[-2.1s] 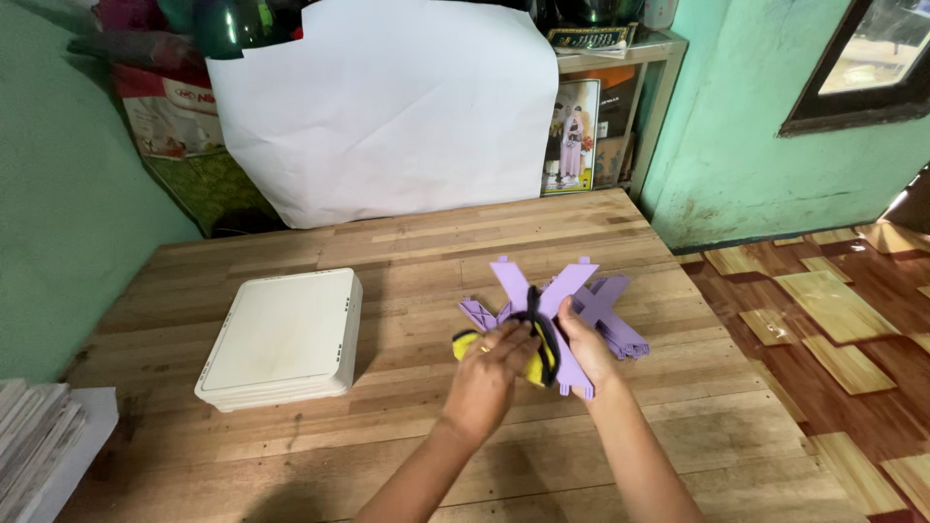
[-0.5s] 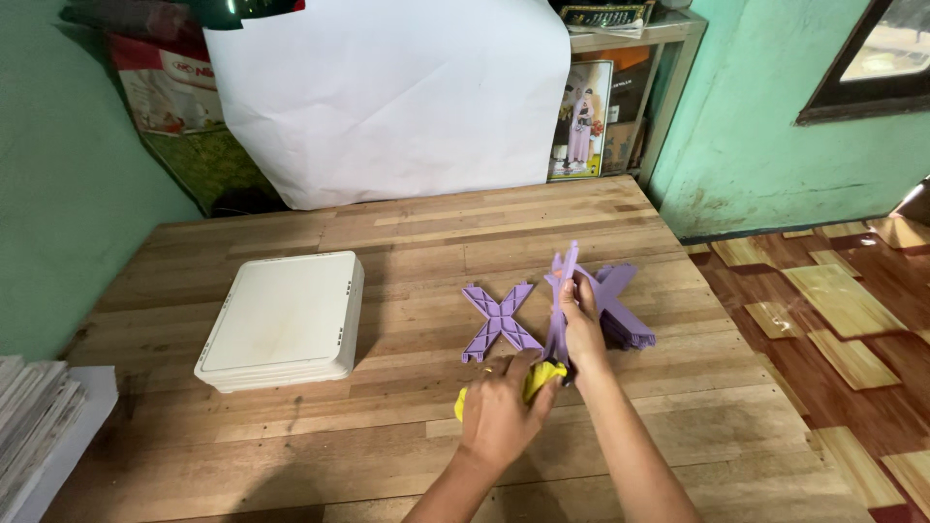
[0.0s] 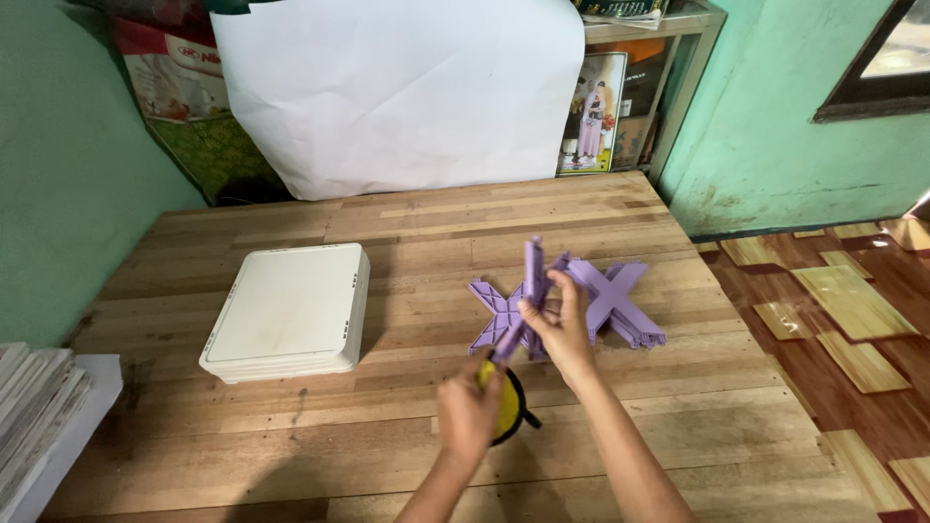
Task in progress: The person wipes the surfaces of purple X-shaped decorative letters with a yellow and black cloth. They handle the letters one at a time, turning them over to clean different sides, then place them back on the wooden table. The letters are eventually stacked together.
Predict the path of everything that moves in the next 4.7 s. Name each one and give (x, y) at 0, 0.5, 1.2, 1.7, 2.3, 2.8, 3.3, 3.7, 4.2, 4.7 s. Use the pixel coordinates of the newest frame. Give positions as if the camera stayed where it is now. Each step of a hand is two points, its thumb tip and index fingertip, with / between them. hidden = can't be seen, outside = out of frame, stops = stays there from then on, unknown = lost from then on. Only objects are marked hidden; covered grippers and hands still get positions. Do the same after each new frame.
yellow and black cloth: (501, 402) (469, 389) (465, 395) (465, 397) (478, 398) (501, 397) (512, 350) (522, 374) (503, 286) (561, 371)
purple X-shaped piece: (532, 302) (487, 293) (486, 293) (485, 294) (507, 311) stops
purple X-shaped piece: (610, 296) (610, 296) (610, 296) (610, 296) (610, 296) (610, 297) (538, 276) (574, 307) (539, 313) (555, 298)
left hand: (494, 373)/(490, 358) (470, 345)/(465, 340) (478, 363)/(458, 345) (475, 366)/(453, 346) (464, 357)/(472, 366) (484, 362)/(494, 365) (505, 317)/(503, 315) (522, 349)/(525, 341) (480, 309)/(504, 265) (566, 392)/(598, 368)
right hand: (522, 304)/(548, 274) (517, 335)/(531, 315) (517, 342)/(534, 325) (517, 343)/(531, 331) (581, 306)/(597, 286) (628, 324)/(640, 310) (564, 319)/(577, 296) (594, 297)/(563, 288) (569, 297)/(539, 293) (595, 283)/(535, 294)

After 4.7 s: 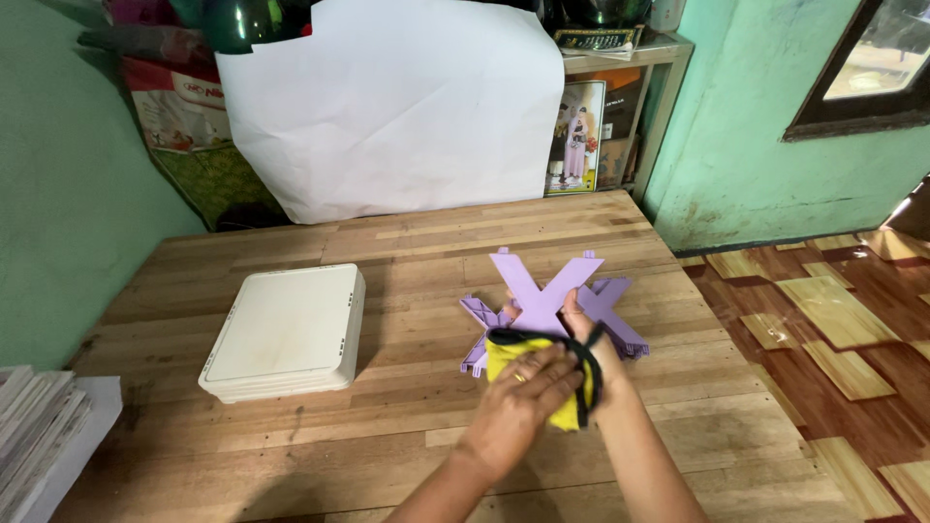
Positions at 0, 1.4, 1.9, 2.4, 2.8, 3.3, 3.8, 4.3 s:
yellow and black cloth: (543, 375) (532, 301) (508, 358) (506, 368) (505, 334) (522, 300) (543, 363) (501, 375)
purple X-shaped piece: (541, 308) (522, 348) (570, 301) (515, 323) (550, 301) (523, 347) (545, 317) (536, 316)
left hand: (549, 396)/(578, 370) (534, 320)/(550, 282) (502, 372)/(525, 340) (506, 370)/(525, 351) (487, 350)/(500, 314) (537, 337)/(546, 276) (542, 400)/(555, 336) (510, 381)/(493, 347)
right hand: (575, 291)/(519, 304) (535, 326)/(518, 323) (610, 284)/(559, 276) (539, 318)/(506, 291) (573, 291)/(539, 284) (539, 327)/(516, 320) (567, 307)/(540, 297) (536, 315)/(550, 295)

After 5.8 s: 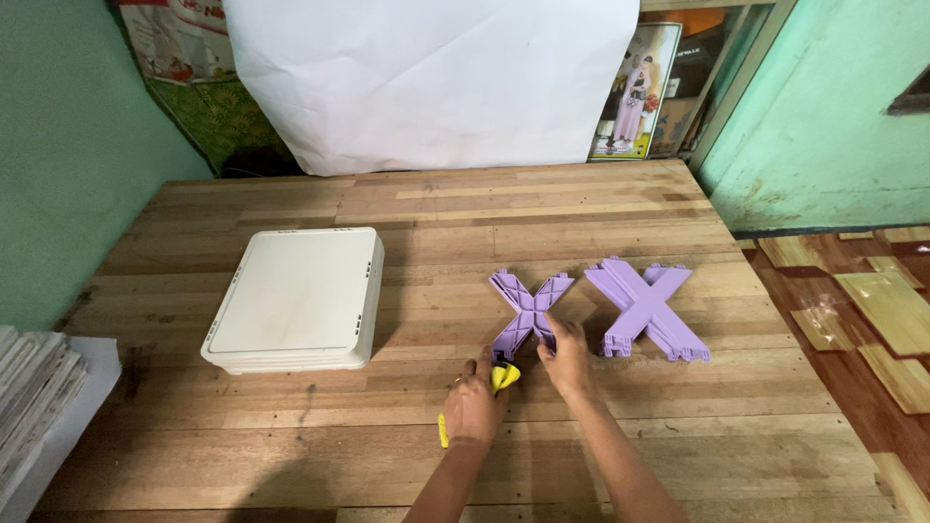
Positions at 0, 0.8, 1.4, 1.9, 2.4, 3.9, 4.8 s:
yellow and black cloth: (488, 389) (492, 390) (499, 392) (505, 325) (561, 361) (608, 350) (591, 370)
purple X-shaped piece: (529, 309) (575, 351) stops
purple X-shaped piece: (647, 301) (647, 301) (663, 293) (583, 277) (606, 334) (594, 310) (591, 314)
left hand: (506, 392)/(484, 347) (505, 402)/(484, 351) (507, 408)/(488, 386) (526, 339)/(493, 317) (574, 393)/(567, 363) (601, 376)/(619, 356) (600, 406)/(631, 383)
right hand: (545, 343)/(547, 312) (647, 321)/(673, 300) (681, 335)/(699, 322) (608, 327)/(627, 302) (624, 344)/(599, 323) (646, 300)/(588, 300) (653, 298)/(586, 301)

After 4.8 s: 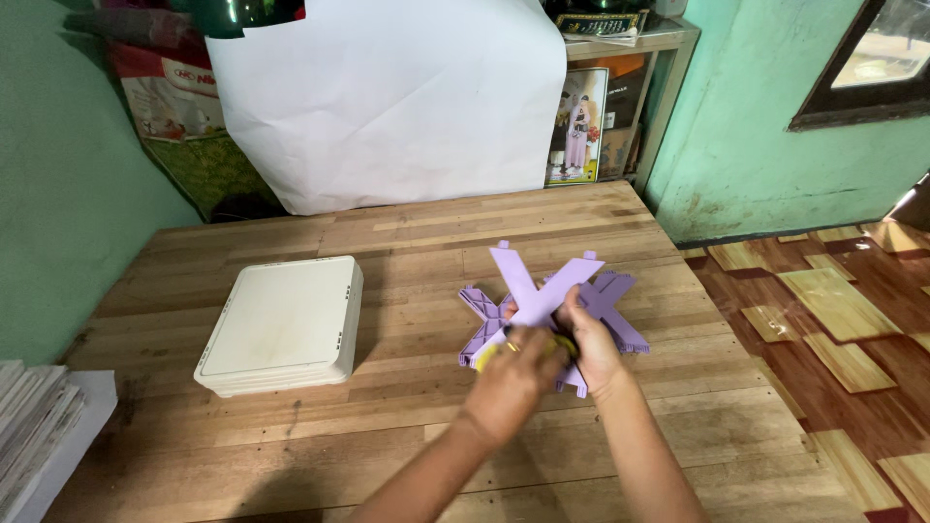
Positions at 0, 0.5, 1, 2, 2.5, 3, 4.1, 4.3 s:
yellow and black cloth: (529, 349) (517, 304) (505, 319) (500, 323) (507, 383) (489, 377) (455, 384) (454, 385)
purple X-shaped piece: (536, 309) (526, 333) (553, 301) (543, 304) (553, 304) (510, 297) (489, 312) (491, 312)
left hand: (539, 379)/(562, 356) (536, 315)/(546, 293) (521, 335)/(536, 314) (513, 338)/(525, 317) (543, 399)/(540, 356) (477, 347)/(479, 341) (476, 361)/(454, 346) (475, 362)/(452, 345)
right hand: (576, 285)/(526, 296) (562, 295)/(515, 290) (599, 281)/(542, 265) (588, 281)/(534, 269) (587, 283)/(548, 263) (519, 315)/(552, 270) (513, 347)/(523, 329) (513, 349)/(525, 332)

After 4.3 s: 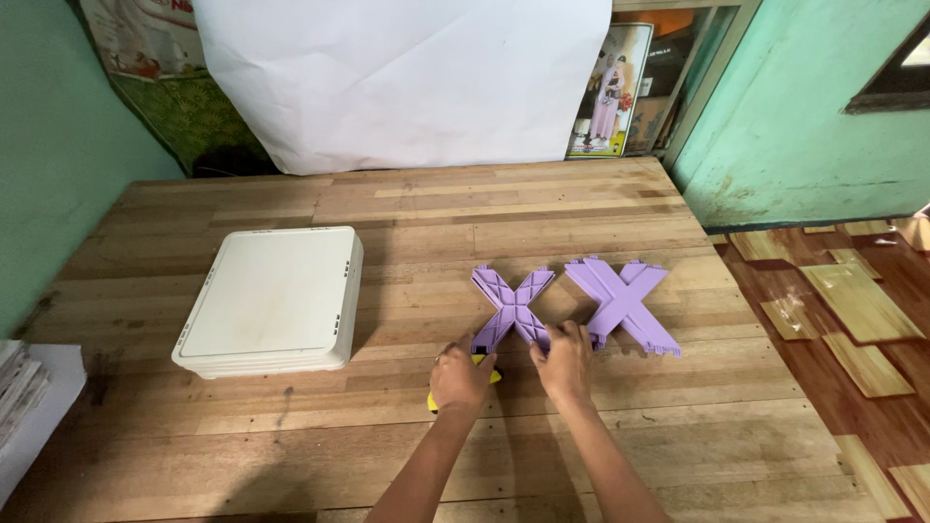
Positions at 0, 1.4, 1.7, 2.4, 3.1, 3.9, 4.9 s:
yellow and black cloth: (468, 381) (530, 388) (550, 372) (537, 394) (557, 290) (550, 281) (551, 303)
purple X-shaped piece: (514, 305) (642, 408) stops
purple X-shaped piece: (622, 296) (630, 286) (602, 261) (620, 307) (590, 312) (579, 309) (581, 306)
left hand: (493, 357)/(467, 335) (540, 357)/(521, 356) (557, 331)/(550, 333) (558, 354)/(561, 350) (575, 317)/(593, 291) (568, 311)/(586, 284) (571, 340)/(593, 308)
right hand: (534, 344)/(548, 326) (665, 332)/(681, 314) (637, 315)/(658, 294) (665, 304)/(615, 292) (650, 294)/(589, 292) (640, 294)/(581, 295) (662, 288)/(583, 281)

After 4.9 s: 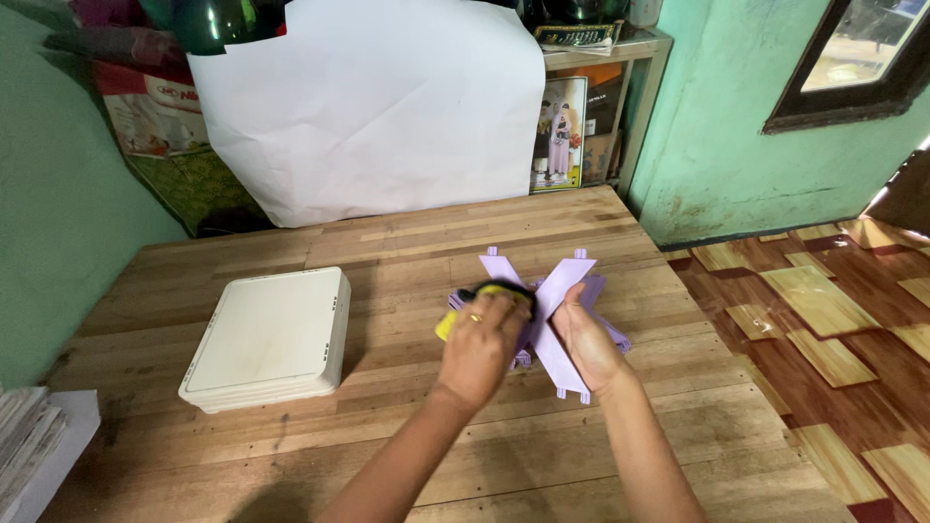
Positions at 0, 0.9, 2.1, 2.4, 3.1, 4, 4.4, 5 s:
yellow and black cloth: (491, 302) (510, 311) (500, 325) (483, 343) (526, 384) (439, 383) stops
purple X-shaped piece: (533, 312) (537, 318) (539, 313) (554, 309) (552, 312) (491, 308) (483, 321) (479, 323)
left hand: (511, 332)/(525, 303) (526, 340)/(546, 310) (519, 356)/(535, 323) (506, 361)/(515, 337) (572, 411)/(556, 368) (450, 357)/(433, 354) (460, 374)/(441, 354) (457, 375)/(435, 357)
right hand: (579, 282)/(525, 287) (591, 281)/(527, 287) (592, 279)/(527, 289) (615, 276)/(538, 284) (592, 283)/(541, 292) (507, 341)/(515, 318) (498, 350)/(505, 328) (492, 350)/(502, 329)

